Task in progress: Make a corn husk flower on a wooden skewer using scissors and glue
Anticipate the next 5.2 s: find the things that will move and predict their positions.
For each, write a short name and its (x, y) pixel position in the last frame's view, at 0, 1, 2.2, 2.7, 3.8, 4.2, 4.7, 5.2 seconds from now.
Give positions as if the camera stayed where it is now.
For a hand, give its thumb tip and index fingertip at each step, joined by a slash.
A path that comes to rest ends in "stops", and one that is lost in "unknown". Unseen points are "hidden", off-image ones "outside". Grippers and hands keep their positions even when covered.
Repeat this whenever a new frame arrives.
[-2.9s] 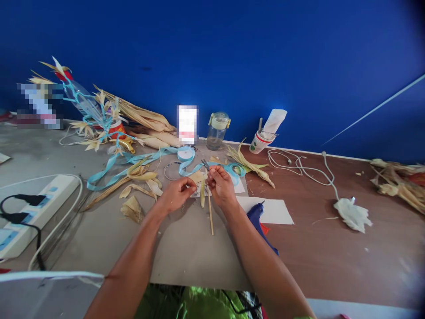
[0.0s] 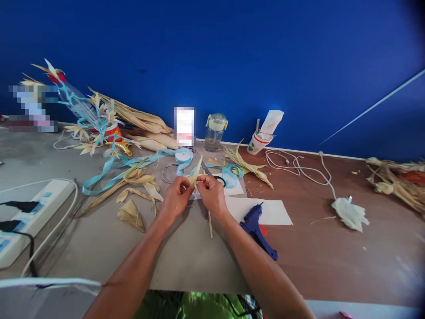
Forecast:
narrow pointed corn husk petal: (197, 169) (198, 169) (173, 166) (167, 172) stops
left hand: (194, 186)/(189, 188) (197, 186)/(191, 190) (175, 171)/(178, 171) (196, 185)/(194, 188) (191, 185)/(190, 186) (188, 180)/(187, 185) stops
right hand: (199, 183)/(195, 183) (197, 184)/(195, 185) (199, 183)/(204, 185) (196, 186)/(197, 187) (198, 184)/(199, 185) (197, 184)/(197, 185) (192, 185)/(193, 185) (192, 186)/(193, 188)

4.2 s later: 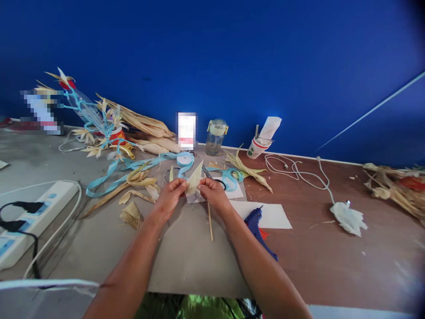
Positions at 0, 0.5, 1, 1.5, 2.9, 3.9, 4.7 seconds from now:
broad corn husk piece: (194, 180) (196, 179) (194, 182) (198, 182) (198, 187) (199, 183) (197, 181)
left hand: (190, 183)/(188, 187) (191, 184)/(189, 189) (191, 185)/(187, 190) (171, 175)/(170, 176) (197, 187)/(194, 184) (195, 185)/(196, 190) (195, 187)/(191, 191)
right hand: (199, 187)/(199, 188) (194, 187)/(195, 188) (194, 188)/(195, 191) (208, 178)/(212, 180) (201, 180)/(202, 184) (206, 176)/(209, 183) (195, 185)/(200, 190)

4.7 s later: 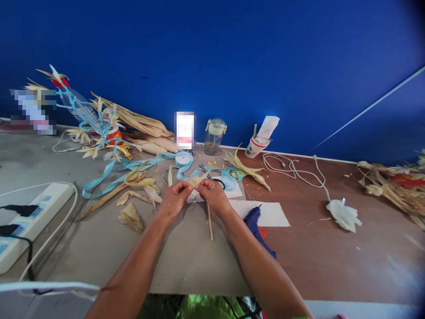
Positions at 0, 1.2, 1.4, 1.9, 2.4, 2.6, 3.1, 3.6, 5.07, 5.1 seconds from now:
black-handled scissors: (210, 177) (210, 177) (210, 177) (210, 177) (210, 177) (210, 177) (202, 186) (208, 186) (191, 194) (191, 193)
thin pale corn husk strip: hidden hidden hidden (174, 169) (177, 172) (178, 174) (184, 175) (184, 176) (187, 175) (187, 175)
left hand: (194, 187)/(191, 192) (196, 193)/(191, 192) (191, 188)/(185, 187) (180, 182)/(173, 181) (181, 182)/(176, 182) (182, 183)/(176, 183) (186, 186)/(181, 186) (188, 189)/(182, 186) stops
right hand: (194, 185)/(199, 190) (200, 182)/(203, 186) (199, 182)/(200, 186) (181, 208)/(181, 204) (202, 186)/(199, 186) (212, 182)/(211, 185) (214, 186)/(218, 181) (218, 188)/(216, 184) (196, 208)/(194, 200) (196, 208)/(194, 201)

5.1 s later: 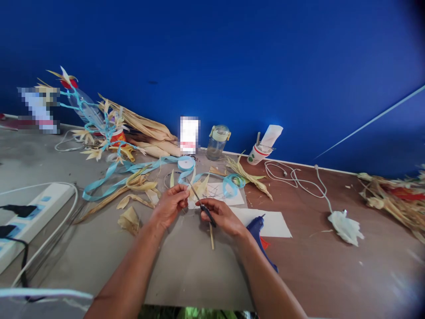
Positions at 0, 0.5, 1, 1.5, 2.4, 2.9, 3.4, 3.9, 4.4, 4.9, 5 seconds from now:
black-handled scissors: (202, 205) (205, 204) (203, 203) (202, 203) (205, 201) (199, 205) (198, 204) (198, 205) (199, 203) (219, 190) (215, 193)
thin pale corn husk strip: (191, 181) (193, 182) (193, 185) (192, 186) (191, 187) (191, 188) (190, 189) (191, 188) (191, 189) (202, 204) (203, 204)
left hand: (192, 192)/(187, 193) (194, 194)/(190, 194) (194, 196)/(190, 195) (194, 195)/(191, 194) (192, 192)/(188, 193) (192, 191)/(188, 192) (193, 191)/(189, 192) (193, 191)/(188, 193) (192, 191)/(187, 192) (203, 204)/(199, 207) (204, 206)/(200, 208)
right hand: (200, 215)/(196, 207) (201, 214)/(197, 207) (199, 215)/(196, 207) (198, 215)/(196, 207) (201, 212)/(199, 205) (195, 214)/(193, 205) (196, 213)/(192, 203) (194, 214)/(191, 205) (195, 212)/(192, 204) (205, 202)/(209, 189) (203, 203)/(208, 191)

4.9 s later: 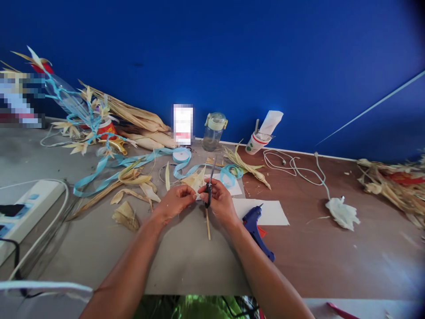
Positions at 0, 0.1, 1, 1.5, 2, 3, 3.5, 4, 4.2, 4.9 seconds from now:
black-handled scissors: (210, 183) (206, 186) (196, 196) (189, 201) (189, 201) (189, 198) (190, 197) (191, 195) (204, 188) (192, 197)
thin pale corn husk strip: (198, 197) (198, 197) (186, 183) (186, 183) stops
left hand: (199, 196)/(195, 199) (200, 199)/(195, 201) (186, 181)/(181, 184) (187, 181)/(184, 183) (188, 181)/(184, 184) (190, 181)/(186, 186) stops
right hand: (200, 195)/(205, 181) (198, 196)/(203, 183) (186, 206)/(192, 194) (180, 211)/(185, 200) (179, 210)/(184, 201) (180, 206)/(184, 201) (182, 204)/(184, 201) (184, 201)/(186, 200) (194, 195)/(199, 188) (183, 202)/(186, 205)

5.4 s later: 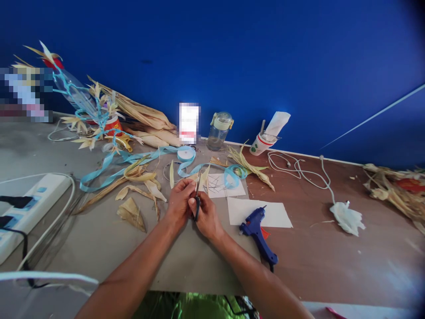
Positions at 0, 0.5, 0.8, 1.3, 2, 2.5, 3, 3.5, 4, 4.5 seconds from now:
black-handled scissors: (197, 195) (198, 194) (198, 194) (207, 191) (196, 198) (197, 196) (197, 195) (219, 185) (219, 187) (224, 184)
thin pale corn husk strip: (195, 181) (196, 181) (196, 181) (197, 186) (196, 181) (197, 181) (197, 181) (197, 185) (206, 192) (202, 186)
left hand: (200, 183)/(193, 186) (200, 183)/(194, 187) (198, 182)/(193, 186) (197, 182)/(193, 185) (198, 182)/(193, 185) (200, 183)/(194, 187) (200, 183)/(194, 188) (199, 184)/(195, 187) (208, 196)/(204, 198) (203, 190)/(199, 193)
right hand: (190, 199)/(190, 200) (189, 199)/(190, 199) (190, 198)/(192, 199) (199, 193)/(202, 189) (187, 203)/(189, 202) (189, 200)/(190, 201) (190, 200)/(190, 202) (207, 188)/(212, 182) (208, 193)/(214, 183) (212, 190)/(218, 183)

